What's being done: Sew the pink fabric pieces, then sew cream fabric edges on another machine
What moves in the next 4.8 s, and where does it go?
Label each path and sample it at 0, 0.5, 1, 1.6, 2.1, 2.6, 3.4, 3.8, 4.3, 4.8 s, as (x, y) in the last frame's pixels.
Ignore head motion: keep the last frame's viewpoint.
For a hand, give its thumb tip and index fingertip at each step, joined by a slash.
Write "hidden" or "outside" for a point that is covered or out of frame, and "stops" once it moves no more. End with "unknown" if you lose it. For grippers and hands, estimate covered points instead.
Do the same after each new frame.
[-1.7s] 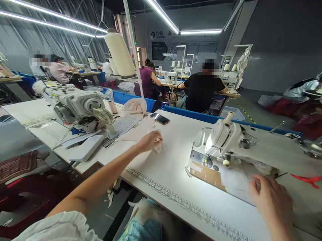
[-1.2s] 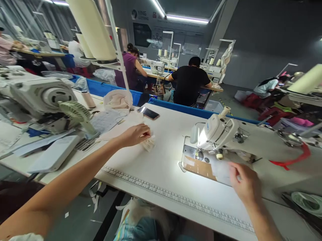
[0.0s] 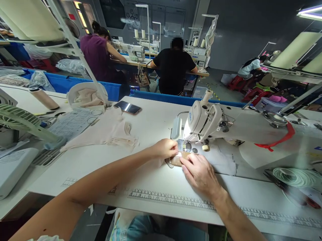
pale pink fabric piece: (170, 157) (154, 149) (156, 146) (157, 144) (159, 143) (157, 140) (153, 168) (130, 171) (132, 165) (132, 167)
small white translucent strip: (177, 156) hidden hidden hidden hidden hidden (175, 160) (175, 164) stops
left hand: (176, 152)/(174, 154) (177, 156)/(176, 159) (178, 162)/(177, 160) (181, 155)/(179, 156) (181, 155)/(180, 156) (180, 149)/(179, 149) (162, 149)/(157, 156) (137, 151)/(135, 153) (129, 134)/(135, 129) (135, 130)/(135, 133)
right hand: (185, 164)/(180, 159) (182, 162)/(181, 161) (188, 158)/(184, 153) (195, 155)/(191, 153) (199, 145)/(200, 156) (199, 147)/(197, 153) (181, 155)/(179, 154) (183, 157)/(186, 165) (194, 158)/(201, 167) (198, 157)/(202, 166)

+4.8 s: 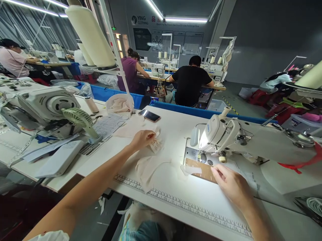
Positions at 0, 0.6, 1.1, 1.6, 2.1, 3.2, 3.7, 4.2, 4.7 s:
pale pink fabric piece: (150, 169) (149, 161) (153, 153) stops
small white translucent strip: (192, 170) (189, 170) (194, 164) (197, 163) (196, 164) hidden hidden hidden hidden
left hand: (155, 135)/(154, 138) (168, 152)/(166, 156) (191, 159)/(190, 161) (191, 160)/(190, 162) (192, 160)/(190, 162) (196, 166)/(193, 168) (196, 167)/(192, 169) (195, 165)/(193, 166) (186, 148)/(187, 149)
right hand: (213, 168)/(218, 179) (201, 178)/(193, 171) (200, 177)/(193, 166) (206, 173)/(198, 165) (204, 173)/(196, 165) (215, 168)/(206, 160) (215, 156)/(214, 165) (213, 154)/(215, 170) (201, 166)/(197, 162)

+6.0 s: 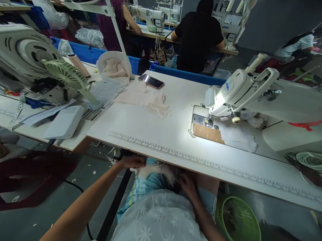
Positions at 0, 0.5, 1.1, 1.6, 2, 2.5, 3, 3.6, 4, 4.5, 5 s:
pale pink fabric piece: hidden hidden hidden hidden hidden (161, 111) (167, 111) (182, 123) (176, 129) (188, 130) (187, 130)
small white translucent strip: hidden hidden hidden (243, 133) (199, 128) (199, 130) (199, 130) (200, 128) (199, 131) (201, 129) (202, 128)
right hand: (178, 174)/(178, 177) (236, 158)/(228, 156) (241, 135)/(239, 136) (244, 136)/(242, 138) (244, 137)/(241, 139) (246, 136)/(243, 133) (210, 142)/(204, 135) (206, 133)/(202, 130) (204, 135)/(202, 130) (205, 135)/(202, 132) (210, 135)/(205, 133)

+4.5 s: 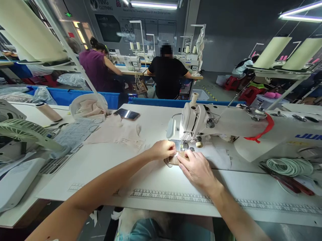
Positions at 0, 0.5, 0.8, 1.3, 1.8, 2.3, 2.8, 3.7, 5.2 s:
pale pink fabric piece: (164, 159) (164, 160) (163, 160) (155, 147) (155, 147) (155, 149) (156, 146) (158, 160) (124, 160)
left hand: (175, 153)/(173, 154) (175, 153)/(173, 155) (175, 153)/(174, 155) (174, 160)/(177, 162) (178, 159)/(176, 159) (180, 157)/(178, 156) (180, 156)/(178, 157) (166, 147)/(165, 152) (119, 122)/(119, 124)
right hand: (180, 162)/(179, 158) (185, 160)/(182, 158) (183, 162)/(178, 157) (181, 161)/(181, 162) (189, 154)/(186, 151) (192, 154)/(188, 151) (194, 143)/(197, 155) (178, 157)/(177, 159) (189, 159)/(181, 157)

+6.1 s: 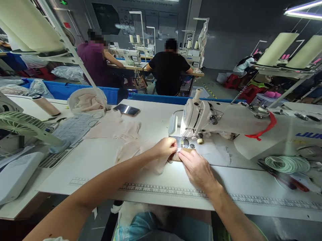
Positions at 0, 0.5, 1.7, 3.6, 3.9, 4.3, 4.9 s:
pale pink fabric piece: (135, 151) (135, 152) (134, 152) (147, 167) outside (148, 212) (143, 210)
left hand: (176, 149)/(175, 150) (175, 149)/(175, 150) (180, 154)/(178, 155) (160, 157)/(151, 159) (95, 215)/(84, 225) (121, 211)/(114, 215) (126, 222)/(132, 204)
right hand: (187, 162)/(178, 156) (190, 158)/(181, 151) (197, 154)/(188, 149) (147, 204)/(149, 175) outside (172, 203)/(172, 213) (219, 160)/(214, 160)

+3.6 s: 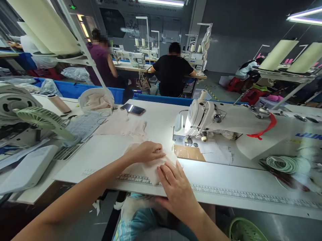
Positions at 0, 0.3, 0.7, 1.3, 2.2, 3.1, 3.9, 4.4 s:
pale pink fabric piece: (151, 164) (136, 239) (151, 208) (146, 206) stops
pale pink fabric piece: hidden hidden hidden hidden hidden (140, 137) (149, 141) (142, 148)
small white translucent strip: hidden hidden hidden hidden (205, 147) (178, 149) (178, 152) (178, 153)
left hand: (165, 153)/(157, 155) (108, 202)/(97, 211) (127, 204)/(120, 208) (132, 214)/(137, 199) (201, 147)/(199, 151) (145, 135)/(144, 135) (182, 146)/(178, 148) (166, 144)/(163, 147)
right hand: (152, 196)/(155, 170) (162, 239)/(158, 240) (175, 198)/(175, 209) (221, 158)/(216, 157) (219, 151)/(217, 152) (220, 149)/(218, 148) (186, 156)/(184, 155) (186, 156)/(182, 153)

